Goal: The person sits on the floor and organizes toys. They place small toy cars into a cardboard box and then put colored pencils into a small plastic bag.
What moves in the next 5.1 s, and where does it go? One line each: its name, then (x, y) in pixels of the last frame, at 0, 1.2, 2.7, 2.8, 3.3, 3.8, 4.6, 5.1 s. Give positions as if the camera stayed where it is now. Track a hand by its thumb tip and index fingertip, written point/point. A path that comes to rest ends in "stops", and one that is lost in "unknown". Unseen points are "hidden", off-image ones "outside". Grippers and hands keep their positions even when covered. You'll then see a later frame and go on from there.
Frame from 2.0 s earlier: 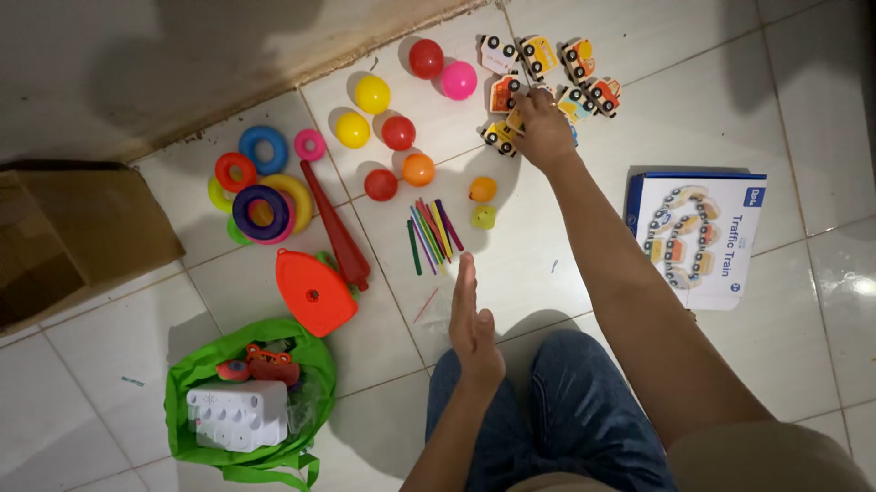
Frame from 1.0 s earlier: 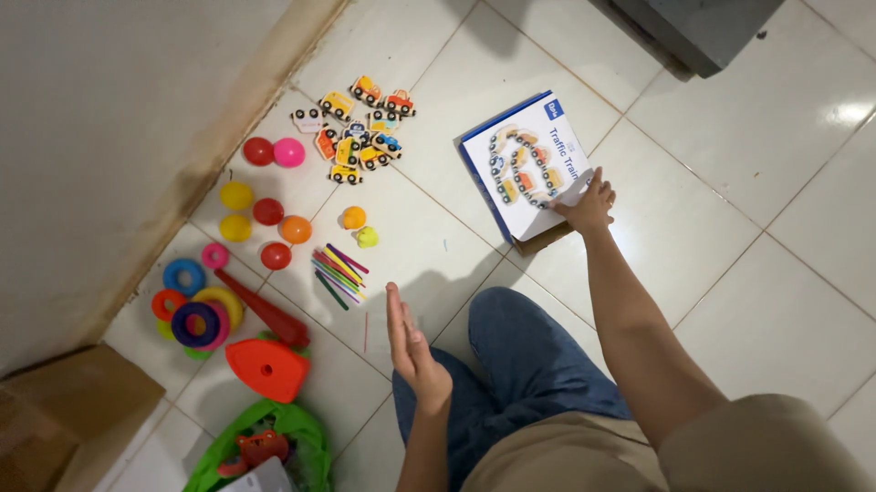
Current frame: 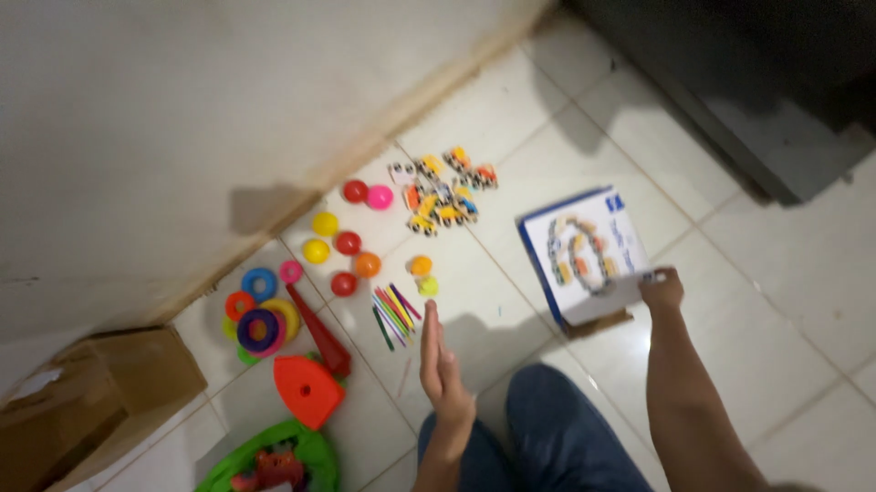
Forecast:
Traffic Train cardboard box: (584, 257) (478, 363) (470, 310) (470, 309) (478, 315) (471, 317) (475, 311) (480, 310)
left hand: (445, 347)/(428, 309) (451, 339)/(437, 324) (434, 335)/(424, 303) (446, 317)/(421, 303) (452, 309)/(428, 306) (433, 318)/(422, 314) (436, 311)/(423, 300) (439, 316)/(434, 312)
right hand: (635, 274)/(656, 263) (443, 384)/(413, 375) (468, 322)/(457, 284) (464, 322)/(455, 286) (473, 326)/(464, 291) (475, 330)/(465, 286) (500, 296)/(489, 276) (517, 285)/(534, 252)

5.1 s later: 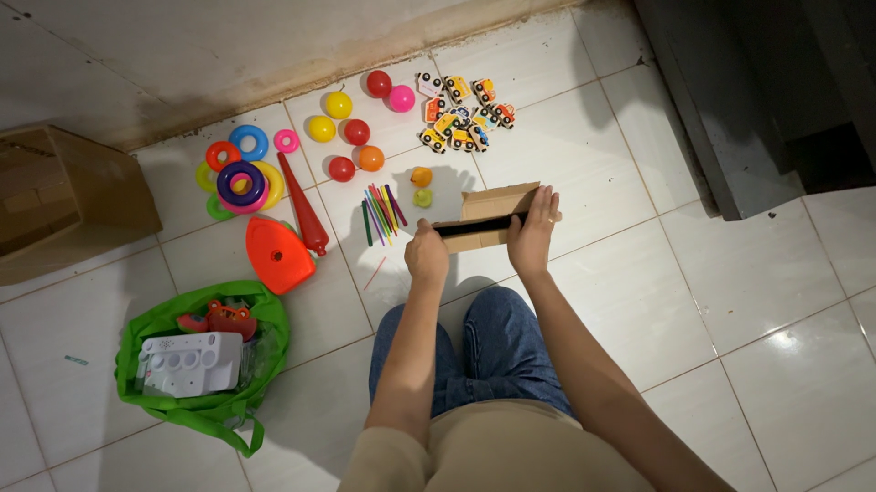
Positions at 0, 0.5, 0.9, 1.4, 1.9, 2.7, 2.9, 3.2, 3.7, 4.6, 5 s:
Traffic Train cardboard box: (486, 224) (487, 223) (485, 224) (484, 232) (478, 233) (469, 238) (445, 238) (431, 226) (420, 213) (414, 211) (417, 230)
yellow wooden toy truck: (443, 123) (443, 123) (443, 123) (443, 123) (443, 123) (443, 123) (443, 123) (443, 123) (442, 135) (438, 163) (423, 203)
left hand: (433, 235)/(428, 231) (451, 233)/(421, 204) (462, 247)/(428, 212) (459, 246)/(431, 216) (457, 240)/(452, 235) (437, 259)/(415, 233) (413, 263)/(402, 249) (394, 260)/(382, 247) (375, 251)/(362, 238) (381, 244)/(370, 231) (384, 262)/(370, 247)
right hand: (517, 218)/(542, 189) (539, 218)/(540, 200) (515, 214)/(505, 199) (512, 218)/(509, 214) (490, 218)/(493, 218) (487, 204)/(482, 202) (458, 203)/(458, 198) (463, 102)/(462, 95) (453, 145)/(443, 122) (451, 164)/(437, 146) (439, 204)/(419, 192)

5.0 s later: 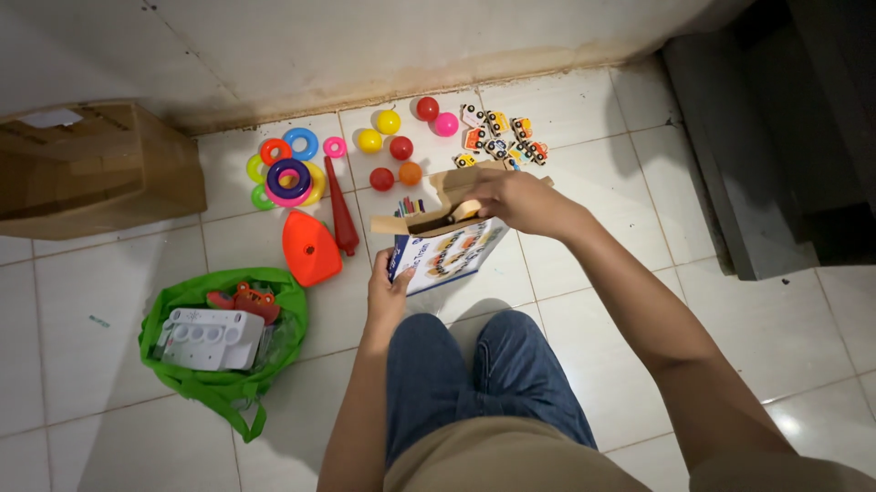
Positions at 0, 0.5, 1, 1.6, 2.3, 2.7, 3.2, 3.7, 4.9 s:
Traffic Train cardboard box: (449, 241) (436, 243) (434, 239) (484, 227) (504, 228) (504, 228) (490, 238) (496, 241) (490, 212)
left hand: (413, 267)/(401, 251) (403, 270)/(391, 256) (396, 262)/(387, 245) (446, 258)/(441, 245) (455, 266)/(469, 238) (475, 265)/(473, 243) (464, 264)/(452, 240) (453, 276)/(450, 249) (449, 232)/(445, 226)
right hand: (482, 212)/(464, 199) (446, 230)/(440, 217) (421, 231)/(428, 221) (466, 259)/(465, 257) (488, 266)/(484, 257) (487, 270)/(479, 259) (506, 235)/(507, 231) (509, 246)/(512, 243) (502, 190)/(508, 176)

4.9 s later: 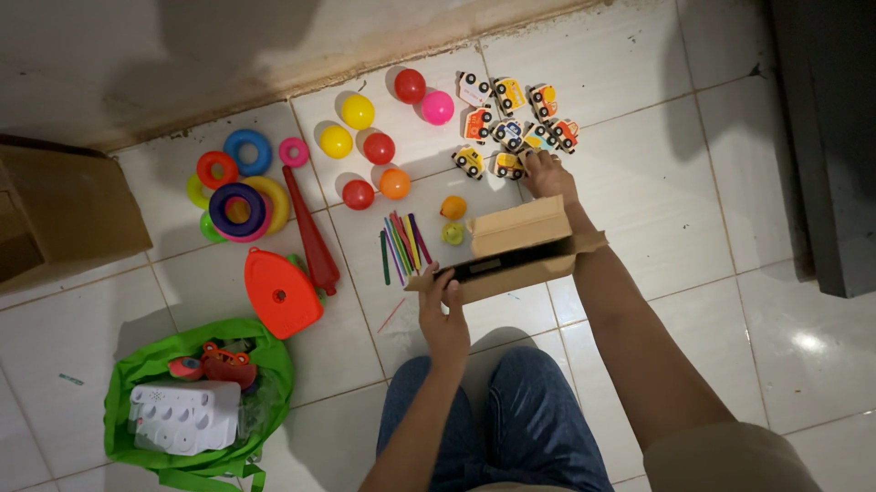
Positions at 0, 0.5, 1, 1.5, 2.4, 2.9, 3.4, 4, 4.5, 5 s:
Traffic Train cardboard box: (509, 256) (512, 267) (510, 254) (514, 255) (516, 268) (517, 263) (520, 275) (515, 268) (518, 270) (520, 275)
blue wooden toy car: (531, 161) (563, 162) (505, 267) hidden hidden hidden hidden hidden hidden hidden
red wooden toy car: (564, 134) (564, 134) (564, 134) (564, 134) (564, 134) (573, 132) (630, 194) (506, 287) hidden hidden
yellow and orange wooden toy car: (543, 101) (543, 101) (543, 101) (543, 101) (543, 101) (548, 106) (596, 233) stops
left hand: (458, 284)/(453, 272) (465, 287)/(453, 272) (469, 270)/(457, 252) (473, 278)/(461, 248) (486, 316)/(482, 262) (486, 314)/(481, 258) (494, 323)/(486, 267) (496, 325)/(492, 252) (486, 297)/(489, 254) (484, 304)/(484, 258)
right hand: (524, 181)/(532, 164) (567, 169)/(577, 156) (530, 271)/(513, 256) (527, 276)/(514, 265) (570, 160)/(569, 126) (568, 138)/(581, 123) (639, 197)/(624, 185) (518, 287)/(512, 277) (520, 288)/(515, 276) (628, 217)/(631, 206)

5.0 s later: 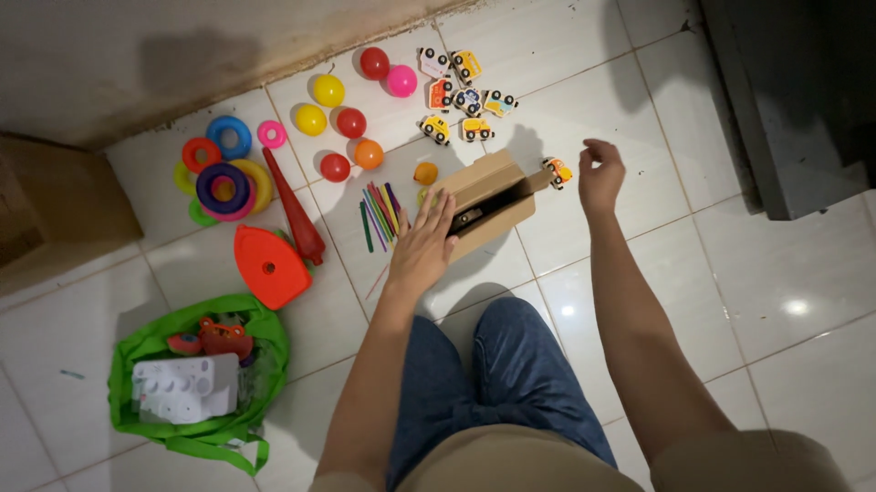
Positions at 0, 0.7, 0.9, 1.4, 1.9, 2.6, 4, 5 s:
yellow and orange wooden toy car: (557, 172) (543, 160) (551, 153) (560, 112) (474, 206) hidden hidden hidden
teal and yellow wooden toy car: (500, 102) (500, 102) (500, 102) (500, 102) (500, 102) (500, 102) (499, 61) (464, 216)
right hand: (585, 153)/(586, 142) (543, 172)/(545, 151) (550, 164)/(556, 142) (555, 126)/(565, 90) (494, 213)/(467, 192) (497, 203)/(489, 186) (494, 76)/(496, 47) (492, 219)/(466, 201)

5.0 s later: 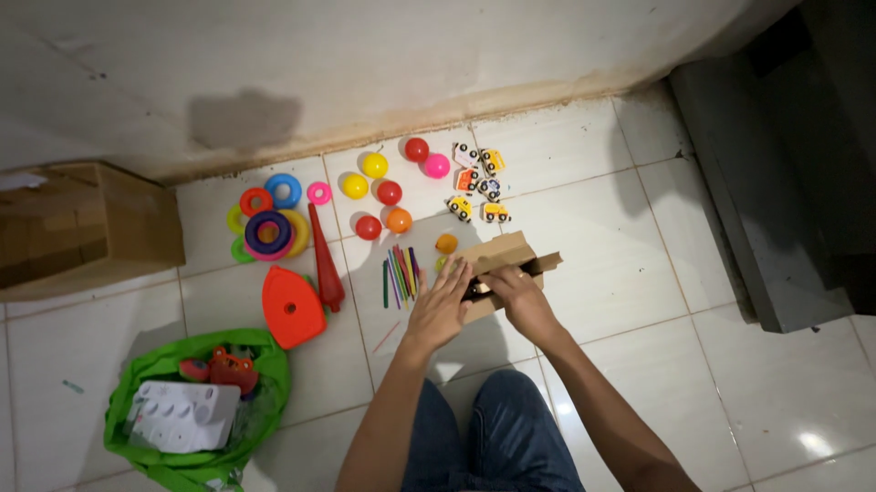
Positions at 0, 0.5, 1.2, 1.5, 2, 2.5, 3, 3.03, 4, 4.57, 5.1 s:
Traffic Train cardboard box: (495, 279) (497, 284) (480, 289) (478, 286) (484, 290) (491, 267) (493, 272) (494, 271) (498, 291) stops
yellow wooden toy taxi: (460, 208) (460, 208) (458, 201) (459, 203) (457, 182) (482, 252) (490, 281) (490, 280) hidden hidden hidden
yellow wooden toy bus: (494, 213) (494, 213) (494, 213) (494, 213) (494, 213) (494, 213) (494, 213) (494, 213) (493, 203) (501, 200) (549, 236)
left hand: (467, 304)/(467, 264) (470, 311)/(472, 273) (474, 318)/(475, 279) (470, 318)/(473, 278) (471, 317)/(472, 278) (472, 292)/(468, 257) (470, 300)/(468, 258) (471, 300)/(469, 258) (475, 331)/(475, 286) (475, 322)/(475, 279) (468, 314)/(465, 273)
right hand: (505, 295)/(483, 275) (480, 200)/(470, 180) (457, 215)/(462, 187) (463, 205)/(465, 189) (461, 198)/(463, 178) (500, 269)/(482, 240) (506, 291)/(492, 270) (508, 287)/(497, 267) (502, 225)/(490, 197) (505, 216)/(503, 188) (553, 252)/(545, 222)

